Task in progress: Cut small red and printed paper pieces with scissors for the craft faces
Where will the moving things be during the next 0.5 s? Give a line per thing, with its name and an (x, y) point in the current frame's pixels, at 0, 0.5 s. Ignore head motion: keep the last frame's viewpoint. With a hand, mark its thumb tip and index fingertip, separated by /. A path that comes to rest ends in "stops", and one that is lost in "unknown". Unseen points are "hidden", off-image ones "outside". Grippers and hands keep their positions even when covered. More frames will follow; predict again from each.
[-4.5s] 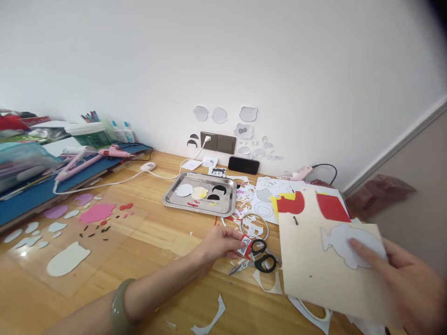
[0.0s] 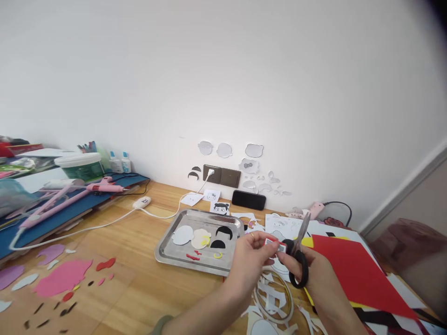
right hand: (276, 249)/(275, 247) (280, 248)/(290, 261)

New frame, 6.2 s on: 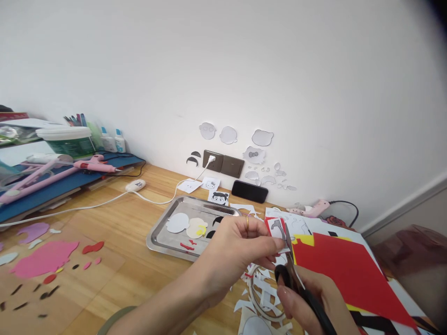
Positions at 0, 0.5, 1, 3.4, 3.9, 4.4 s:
small red piece with printed paper template: (277, 233) (277, 233) (278, 234) (287, 233) stops

